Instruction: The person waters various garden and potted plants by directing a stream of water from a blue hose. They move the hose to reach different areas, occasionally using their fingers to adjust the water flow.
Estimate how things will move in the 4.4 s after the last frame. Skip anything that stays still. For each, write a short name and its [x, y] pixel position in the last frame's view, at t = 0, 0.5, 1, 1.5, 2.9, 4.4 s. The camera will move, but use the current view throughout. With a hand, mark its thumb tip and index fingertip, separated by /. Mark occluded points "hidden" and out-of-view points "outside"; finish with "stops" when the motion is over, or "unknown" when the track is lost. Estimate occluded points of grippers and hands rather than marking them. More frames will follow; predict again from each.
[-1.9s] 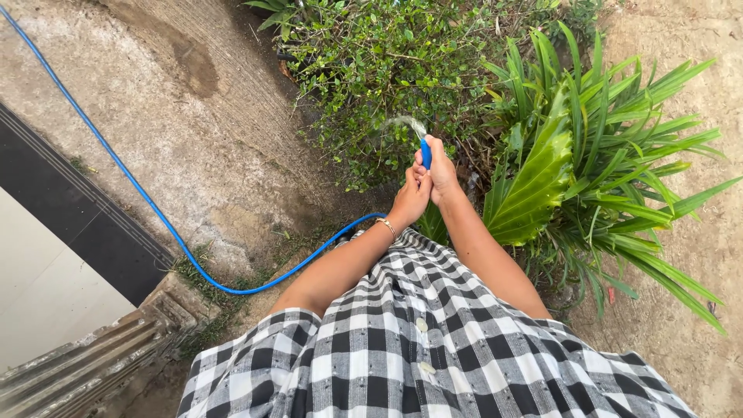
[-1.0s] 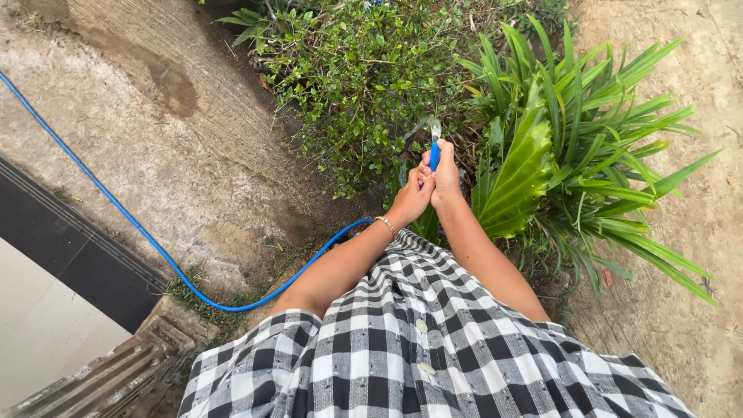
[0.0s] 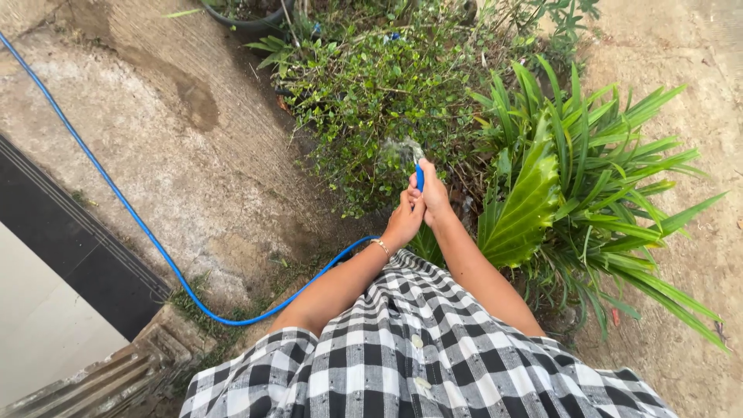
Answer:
blue garden hose: [420, 178] [418, 190] [411, 196] [421, 193] [418, 192] [414, 213]
left hand: [422, 198]/[414, 195] [418, 209]/[410, 201] [415, 215]/[407, 208] [420, 213]/[412, 200] [417, 221]/[417, 235] [423, 240]/[422, 258]
right hand: [423, 159]/[416, 183] [423, 173]/[413, 195] [415, 178]/[408, 202] [430, 176]/[416, 197] [420, 174]/[415, 197] [412, 198]/[413, 220]

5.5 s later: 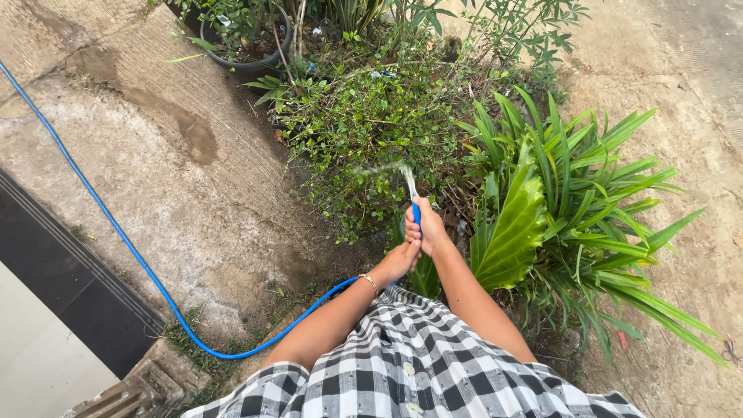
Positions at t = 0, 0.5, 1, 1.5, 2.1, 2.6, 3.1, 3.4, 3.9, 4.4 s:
blue garden hose: [417, 214] [414, 193] [416, 193] [429, 192] [440, 201] [433, 204] [421, 206] [431, 208] [402, 223] [373, 233]
left hand: [418, 240]/[419, 257] [415, 221]/[418, 236] [416, 222]/[419, 237] [419, 220]/[422, 232] [431, 228]/[430, 242] [428, 232]/[429, 246] [418, 235]/[422, 250] [423, 237]/[423, 252] [393, 251]/[390, 266] [352, 256]/[349, 264]
right hand: [416, 197]/[413, 218] [415, 175]/[411, 197] [418, 176]/[412, 197] [435, 175]/[423, 194] [446, 184]/[435, 204] [437, 185]/[430, 208] [423, 188]/[418, 210] [436, 190]/[427, 211] [406, 205]/[396, 226] [385, 218]/[366, 234]

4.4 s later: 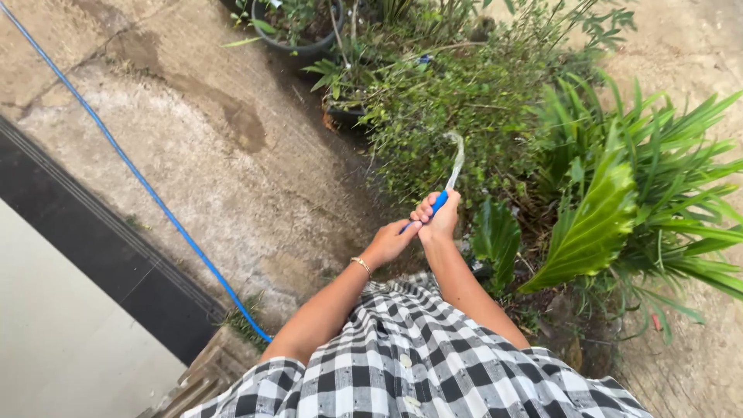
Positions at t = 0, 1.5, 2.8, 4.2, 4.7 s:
blue garden hose: [439, 202] [397, 55] [383, 49] [401, 50] [411, 55]
left hand: [418, 225]/[411, 235] [380, 77]/[375, 95] [369, 69]/[358, 86] [394, 79]/[384, 95] [396, 78]/[384, 96]
right hand: [451, 187]/[434, 203] [405, 41]/[392, 53] [392, 32]/[377, 40] [405, 27]/[394, 41] [421, 38]/[404, 46]

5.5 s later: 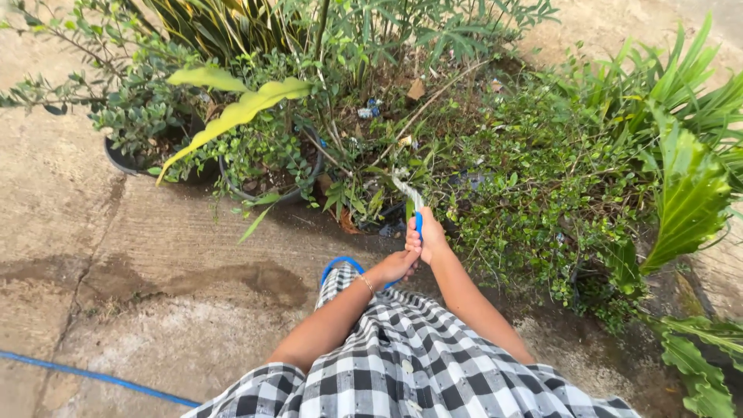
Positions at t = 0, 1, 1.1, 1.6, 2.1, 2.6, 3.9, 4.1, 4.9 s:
blue garden hose: [419, 223] [409, 217] [411, 220] [408, 217] [408, 219] [413, 195] [421, 223] [420, 224] [418, 238]
left hand: [420, 248]/[417, 268] [415, 244]/[412, 261] [414, 245]/[410, 263] [414, 244]/[410, 261] [410, 245]/[409, 262] [422, 222]/[424, 239] [440, 243]/[446, 261] [440, 242]/[445, 260] [435, 257]/[442, 276]
right hand: [421, 205]/[415, 226] [406, 199]/[405, 221] [412, 203]/[408, 222] [406, 200]/[404, 221] [406, 200]/[404, 222] [409, 177]/[411, 201] [410, 211]/[422, 228] [409, 212]/[421, 229] [409, 227]/[417, 244]

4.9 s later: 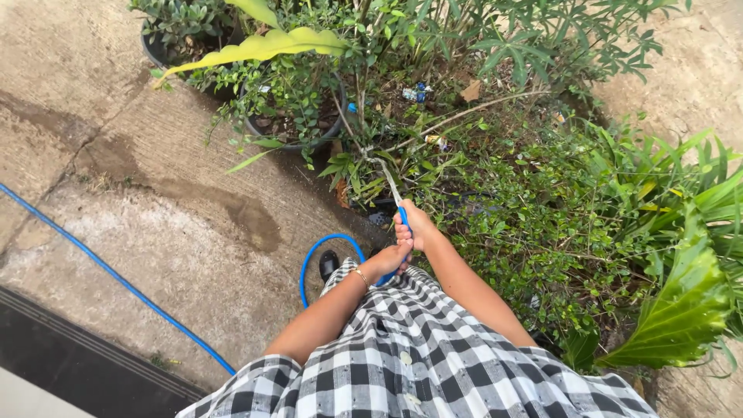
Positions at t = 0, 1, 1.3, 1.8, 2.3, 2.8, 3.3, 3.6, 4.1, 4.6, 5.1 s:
blue garden hose: [404, 216] [402, 206] [397, 214] [396, 217] [410, 200] [414, 193] [409, 191] [421, 193] [420, 193] [411, 192] [409, 197]
left hand: [411, 241]/[409, 260] [409, 231]/[411, 250] [411, 237]/[413, 257] [410, 239]/[411, 259] [412, 226]/[410, 243] [408, 219]/[402, 236] [402, 216]/[395, 232] [407, 215]/[396, 231] [406, 217]/[396, 232] [405, 219]/[395, 235] [398, 217]/[384, 233]
right hand: [400, 202]/[400, 220] [398, 191]/[399, 212] [392, 202]/[396, 220] [390, 204]/[394, 221] [410, 184]/[406, 203] [419, 177]/[409, 196] [413, 174]/[404, 190] [432, 178]/[417, 191] [429, 179]/[414, 192] [416, 175]/[407, 193] [417, 183]/[405, 195]

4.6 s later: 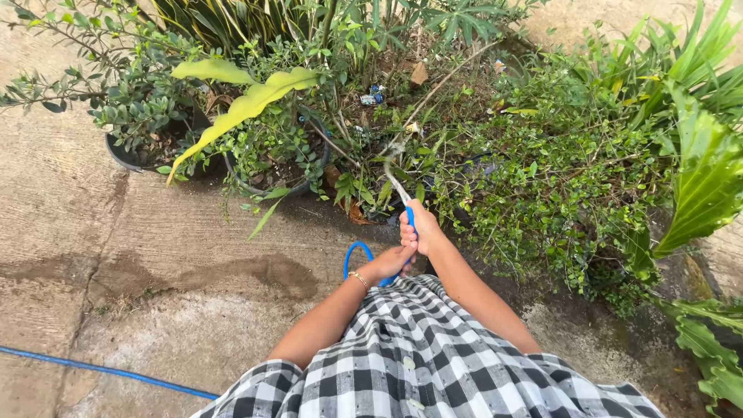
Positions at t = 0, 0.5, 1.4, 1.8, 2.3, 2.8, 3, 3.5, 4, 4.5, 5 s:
blue garden hose: [410, 217] [409, 221] [412, 209] [419, 205] [419, 217] [405, 233] [400, 235] [395, 228] [392, 222] [403, 217] [403, 213]
left hand: [416, 244]/[414, 262] [408, 244]/[402, 263] [412, 235]/[407, 254] [415, 231]/[410, 250] [411, 239]/[403, 260] [405, 251]/[392, 273] [405, 254]/[393, 277] [403, 249]/[394, 271] [403, 245]/[400, 265] [410, 241]/[406, 261] [424, 234]/[424, 253]
right hand: [408, 200]/[407, 221] [411, 205]/[406, 222] [413, 192]/[409, 211] [422, 190]/[415, 207] [423, 203]/[414, 217] [404, 217]/[401, 232] [396, 221]/[397, 235] [389, 212]/[390, 229] [385, 207]/[388, 225] [399, 201]/[398, 219] [394, 203]/[403, 217]

